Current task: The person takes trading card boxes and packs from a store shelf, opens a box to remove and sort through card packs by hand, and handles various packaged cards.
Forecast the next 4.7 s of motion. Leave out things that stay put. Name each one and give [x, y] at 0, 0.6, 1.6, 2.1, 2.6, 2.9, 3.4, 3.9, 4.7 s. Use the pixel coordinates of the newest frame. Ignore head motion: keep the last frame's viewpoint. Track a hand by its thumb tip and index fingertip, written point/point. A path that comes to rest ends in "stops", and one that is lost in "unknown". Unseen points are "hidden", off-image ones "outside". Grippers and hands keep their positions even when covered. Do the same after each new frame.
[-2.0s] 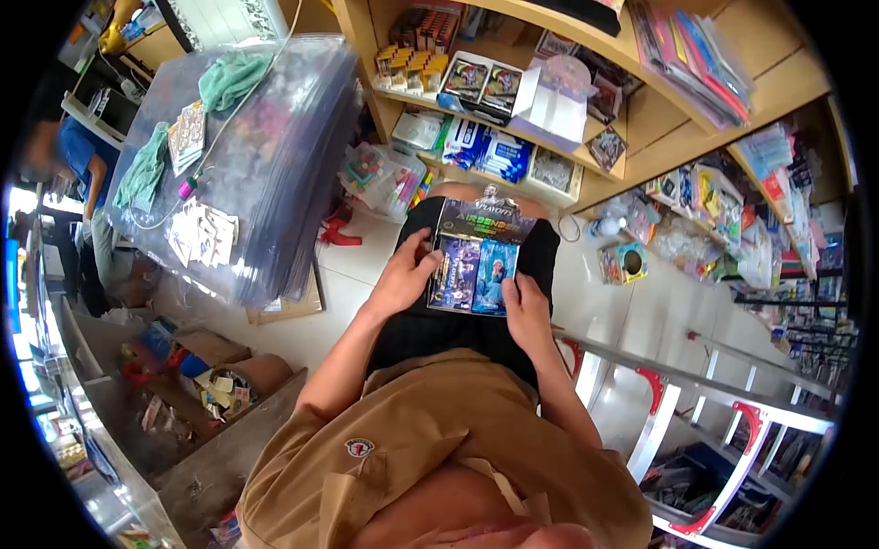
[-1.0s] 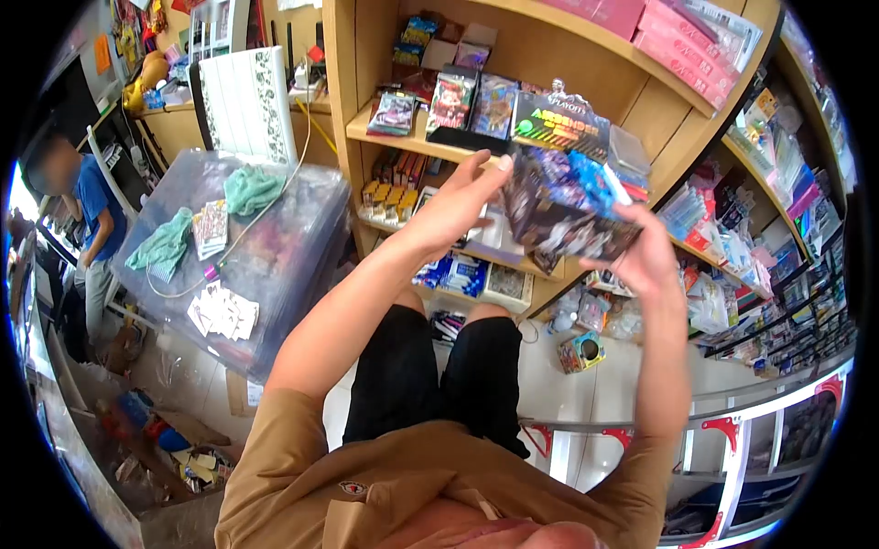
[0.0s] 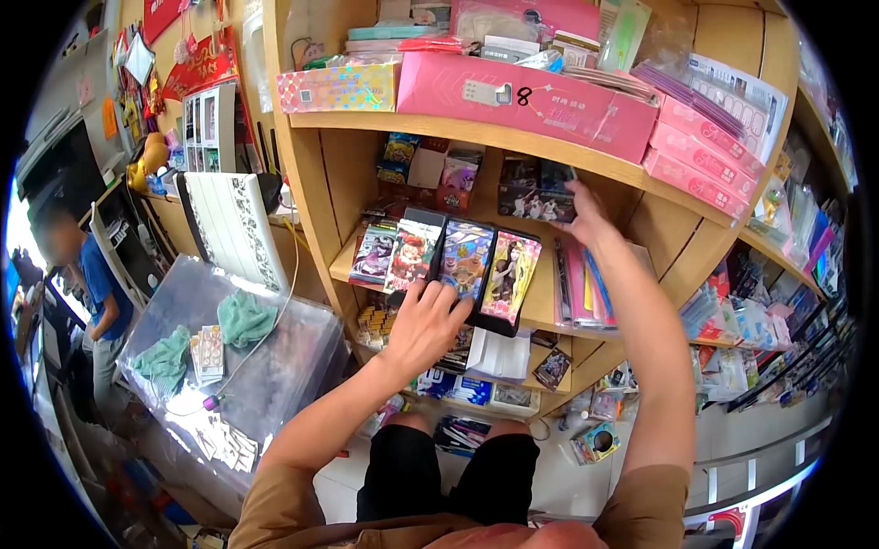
dark Airbender card box: [537, 191] [510, 195] [504, 186] stops
stack of blue and yellow card packs: [397, 156] [397, 156] [397, 156] [388, 155] [389, 159] [395, 143] [367, 376] [390, 393] [447, 389]
left hand: [457, 325]/[466, 302] [460, 328]/[466, 293] [455, 337]/[459, 317] [425, 437]/[414, 422] [415, 427]/[408, 421] [412, 428]/[407, 422] [326, 409]/[363, 381] [339, 381]/[388, 380] [434, 428]/[434, 395]
right hand: [566, 181]/[560, 182] [527, 194]/[522, 199] [521, 219]/[535, 196] [399, 180]/[398, 122] [402, 174]/[388, 136] [408, 141]/[412, 118] [375, 364]/[384, 334] [391, 407]/[393, 362] [424, 401]/[471, 353]

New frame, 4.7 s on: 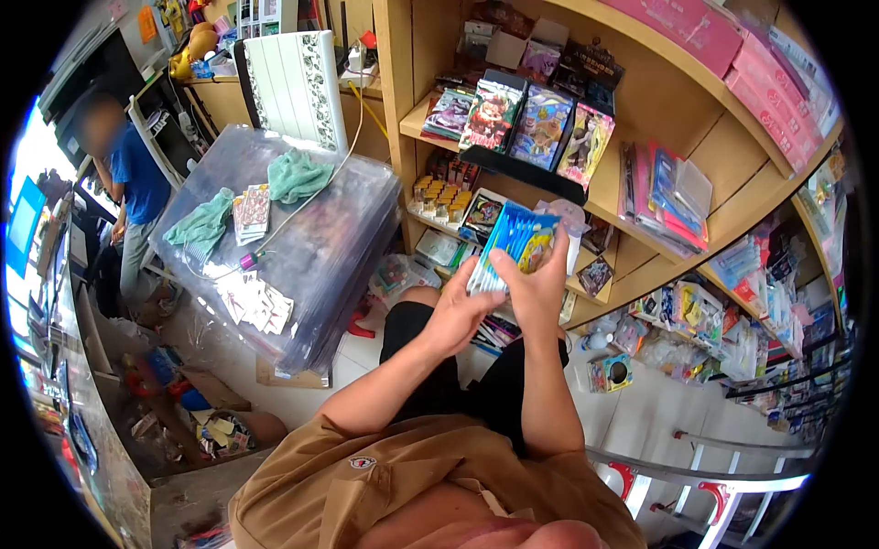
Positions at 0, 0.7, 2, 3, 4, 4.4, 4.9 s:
stack of blue and yellow card packs: [514, 250] [440, 300] [446, 298] [455, 308] [503, 179] [484, 10] [475, 30]
bunch of small white packaged cards: [477, 38] [477, 38] [469, 19] hidden [440, 281] [447, 295] [447, 287]
left hand: [495, 289]/[497, 256] [446, 316]/[443, 289] [442, 312]/[433, 288] [462, 333]/[474, 313] [447, 306]/[448, 306] [456, 316]/[454, 311] [454, 308]/[453, 303]
right hand: [493, 253]/[542, 217] [470, 95]/[477, 85] [474, 33]/[475, 2] [464, 290]/[474, 241] [515, 175]/[518, 168] [498, 3]/[505, 2] [475, 26]/[481, 3]

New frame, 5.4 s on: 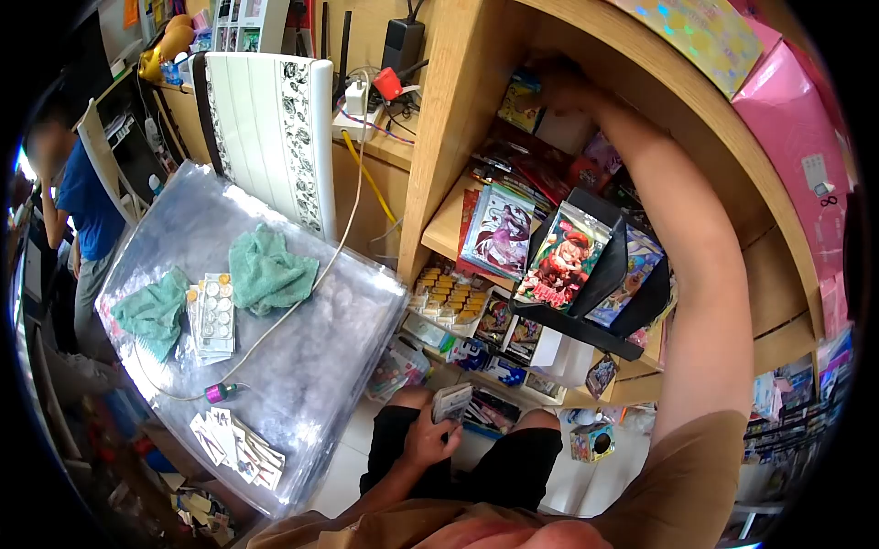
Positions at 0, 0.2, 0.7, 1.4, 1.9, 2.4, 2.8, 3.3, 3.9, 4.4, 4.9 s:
bunch of small white packaged cards: [450, 404] [449, 405] [442, 405] [447, 415] [309, 392] [487, 440] [578, 457] [622, 492] outside outside hidden
left hand: [460, 431]/[457, 426] [457, 433]/[454, 427] [448, 434]/[451, 427] [451, 452]/[428, 401] [312, 421]/[287, 390] [461, 471]/[469, 432] [559, 472]/[573, 451] [616, 502]/[622, 486] outside outside unknown
right hand: [521, 93]/[519, 67] [530, 73]/[530, 61] [510, 203]/[512, 172] [451, 436]/[451, 406] [320, 411]/[327, 376] [488, 462]/[493, 439] [582, 478]/[581, 468] [617, 514]/[622, 505] outside unknown

